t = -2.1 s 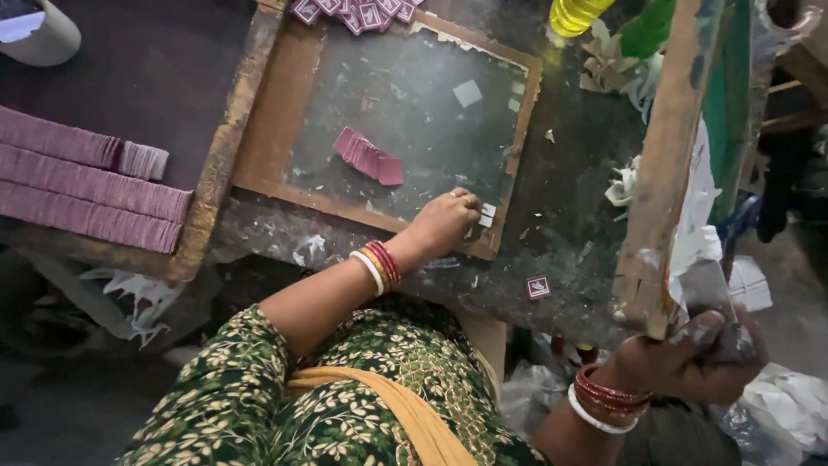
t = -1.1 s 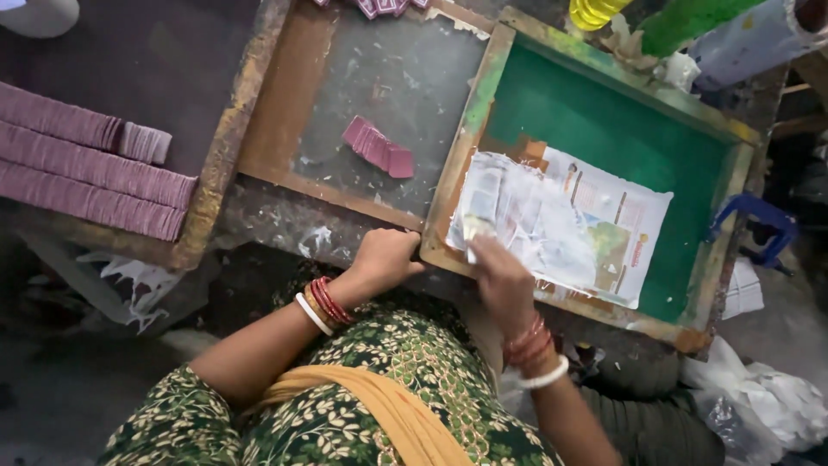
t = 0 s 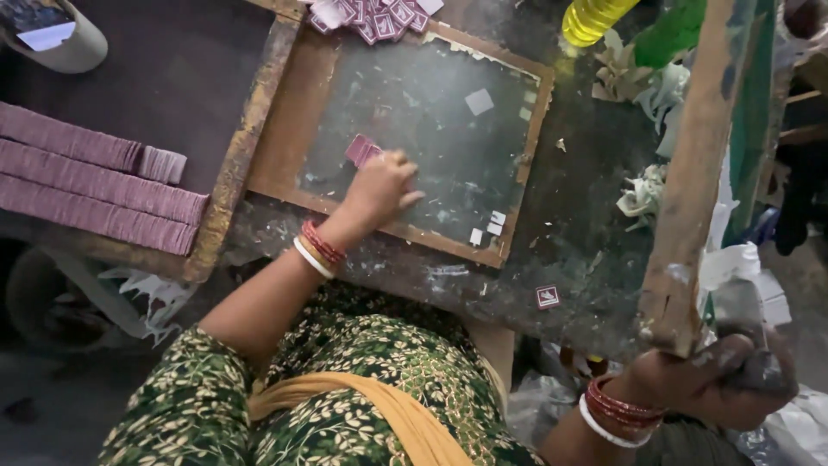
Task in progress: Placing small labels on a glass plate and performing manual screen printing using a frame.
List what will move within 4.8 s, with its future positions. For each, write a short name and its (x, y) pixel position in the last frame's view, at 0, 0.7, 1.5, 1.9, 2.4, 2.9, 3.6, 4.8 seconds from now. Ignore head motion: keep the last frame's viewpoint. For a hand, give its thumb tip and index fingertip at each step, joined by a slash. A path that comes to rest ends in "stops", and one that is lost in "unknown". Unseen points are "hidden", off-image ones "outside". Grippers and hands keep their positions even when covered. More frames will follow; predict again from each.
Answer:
wooden screen printing frame with green mesh: (712, 162) (715, 168) (709, 152) (709, 159) (585, 188) (585, 188) (724, 174) (734, 176)
small ink-covered squeegee: (737, 298) (729, 297) (718, 297) (716, 296) (497, 222) (468, 264) (755, 317) (756, 308)
small pink square label: hidden (483, 212) (486, 212) (485, 211) hidden hidden (443, 91) hidden
left hand: (423, 190)/(412, 174) (477, 236)/(484, 227) (480, 229)/(483, 225) (479, 234)/(483, 228) (434, 283)/(408, 258) (428, 284)/(415, 259) (415, 107)/(412, 108) (482, 239)/(483, 229)
right hand: (742, 349)/(763, 340) (745, 336)/(756, 330) (724, 329)/(742, 314) (724, 330)/(740, 319) (496, 222)/(494, 210) (481, 282)/(474, 260) (762, 367)/(781, 358) (767, 354)/(785, 353)

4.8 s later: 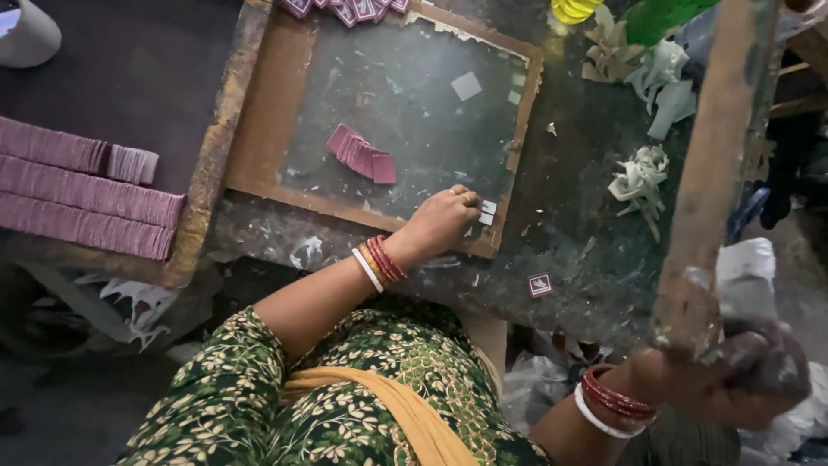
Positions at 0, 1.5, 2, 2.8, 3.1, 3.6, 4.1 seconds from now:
wooden screen printing frame with green mesh: (724, 162) (702, 146) (723, 160) (718, 154) (676, 136) (576, 179) (594, 176)
small ink-covered squeegee: (748, 295) (729, 284) (756, 304) (737, 290) (662, 276) (478, 170) (533, 283)
left hand: (474, 232)/(475, 222) (457, 199)/(452, 196) (402, 178)/(392, 168) (466, 222)/(474, 219) (472, 265)/(470, 258) (418, 267)/(403, 251) (451, 307)/(448, 285)
right hand: (759, 342)/(777, 339) (730, 334)/(753, 322) (765, 348)/(785, 343) (744, 340)/(766, 327) (685, 313)/(698, 299) (480, 182)/(477, 169) (516, 279)/(524, 265)

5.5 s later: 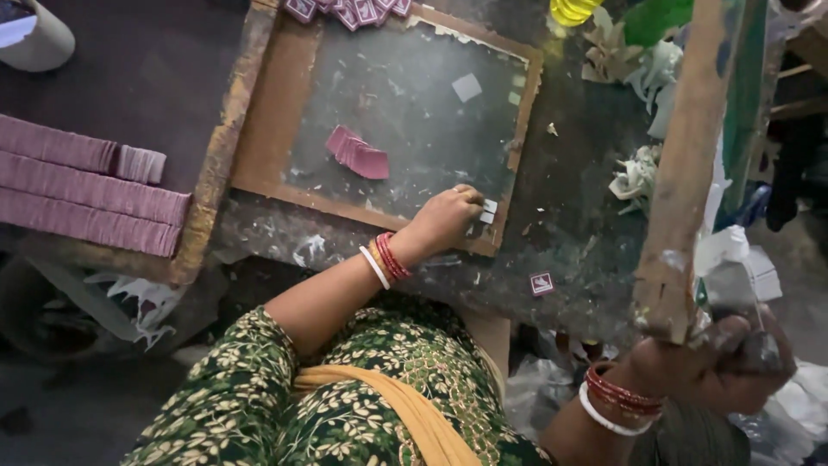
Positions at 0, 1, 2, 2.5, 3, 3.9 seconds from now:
wooden screen printing frame with green mesh: (705, 155) (578, 180) (733, 152) (716, 151) (580, 165) (580, 165)
small ink-covered squeegee: (728, 282) (484, 175) (769, 297) (735, 285) (531, 201) (480, 207)
left hand: (471, 229)/(477, 219) (424, 272)/(408, 256) (470, 217)/(474, 215) (476, 229)/(477, 222) (431, 267)/(412, 248) (427, 269)/(404, 250)
right hand: (743, 324)/(760, 314) (486, 180)/(482, 168) (775, 344)/(793, 335) (749, 333)/(765, 318) (535, 209)/(529, 193) (481, 210)/(481, 198)

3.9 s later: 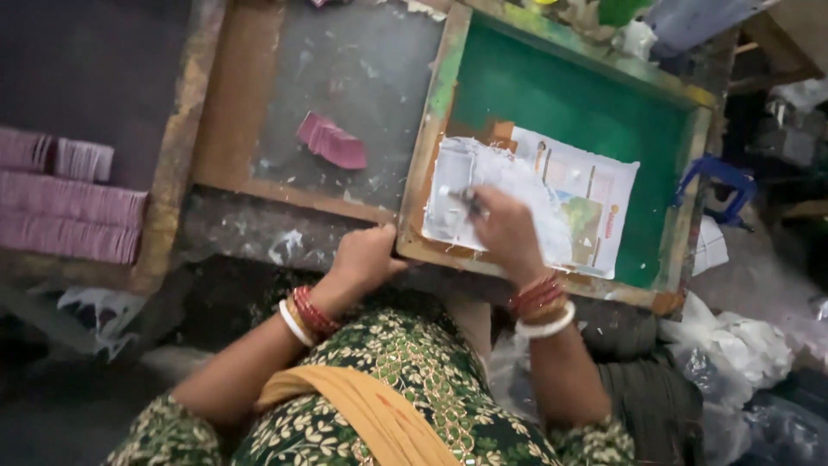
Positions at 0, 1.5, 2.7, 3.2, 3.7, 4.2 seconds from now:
wooden screen printing frame with green mesh: (559, 155) (674, 137) (598, 139) (564, 162) (628, 133) (695, 134)
small ink-covered squeegee: (466, 199) (709, 285) (545, 260) (454, 190) (606, 258) (712, 277)
small pink square label: hidden hidden (449, 195) (449, 195) (449, 195) (406, 62)
left hand: (412, 263)/(388, 243) (372, 179)/(358, 167) (443, 262)/(451, 258) (400, 259)/(386, 245) (456, 261)/(467, 245) (381, 80)/(376, 77)
right hand: (467, 203)/(467, 190) (718, 330)/(734, 326) (544, 252)/(549, 238) (461, 198)/(449, 188) (604, 290)/(614, 280) (725, 316)/(737, 308)

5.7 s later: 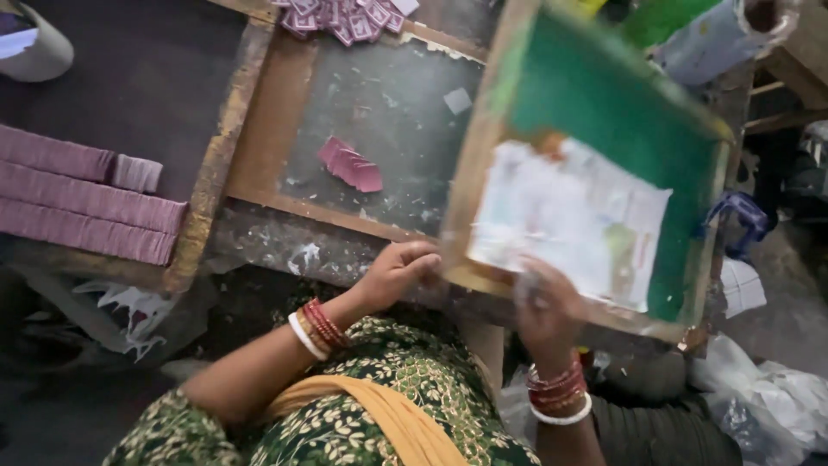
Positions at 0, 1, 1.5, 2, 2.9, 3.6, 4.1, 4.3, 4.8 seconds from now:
wooden screen printing frame with green mesh: (593, 168) (666, 146) (720, 223) (708, 197) (689, 155) (571, 184) (642, 160) (691, 148) (701, 161)
small ink-covered squeegee: (529, 278) (673, 305) hidden hidden (703, 283) (464, 210) (629, 286) (711, 292) (736, 304)
small pink square label: hidden (468, 224) (393, 16) hidden hidden hidden hidden hidden hidden
left hand: (446, 274)/(445, 274) (460, 230)/(459, 227) (403, 133)/(394, 128) (409, 225)/(413, 217) (463, 252)/(470, 242) (411, 277)/(397, 260) (460, 268)/(471, 255) (460, 202)/(456, 199) (376, 197)/(369, 188)
right hand: (525, 273)/(530, 263) (676, 334)/(692, 324) (699, 359)/(757, 367) unknown

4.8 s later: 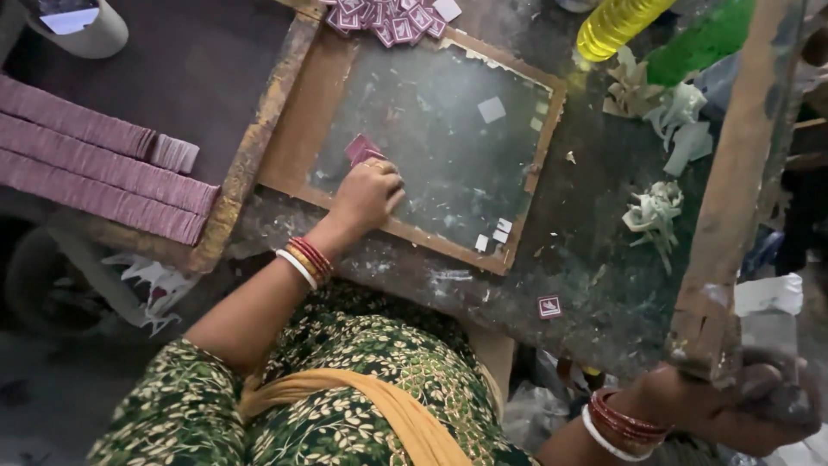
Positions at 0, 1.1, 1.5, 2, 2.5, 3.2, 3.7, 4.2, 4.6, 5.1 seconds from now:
wooden screen printing frame with green mesh: (744, 181) (747, 188) (653, 170) (601, 199) (677, 176) (737, 179) (728, 183) (731, 188) (728, 187) (738, 192)
small ink-covered squeegee: (770, 328) (760, 317) (604, 295) (489, 214) (663, 306) (756, 329) (748, 323) (743, 317) (734, 312) (742, 322)
fanned stack of blank pink labels: (364, 151) (364, 151) (364, 151) (364, 151) (364, 151) (373, 172) (407, 171) (404, 157) stops
left hand: (404, 190)/(399, 180) (487, 234)/(492, 233) (480, 284)/(477, 283) (428, 278)/(416, 263) (494, 306)/(511, 286) (385, 168)/(377, 134) (433, 198)/(428, 188) (444, 200)/(441, 194) (447, 184)/(438, 185) (491, 234)/(496, 228)
right hand: (767, 376)/(802, 370) (769, 364)/(786, 356) (601, 297)/(601, 288) (486, 232)/(480, 217) (640, 323)/(657, 315) (756, 378)/(780, 370) (751, 372)/(770, 363) (757, 363)/(773, 357) (746, 354)/(763, 344) (758, 374)/(773, 356)

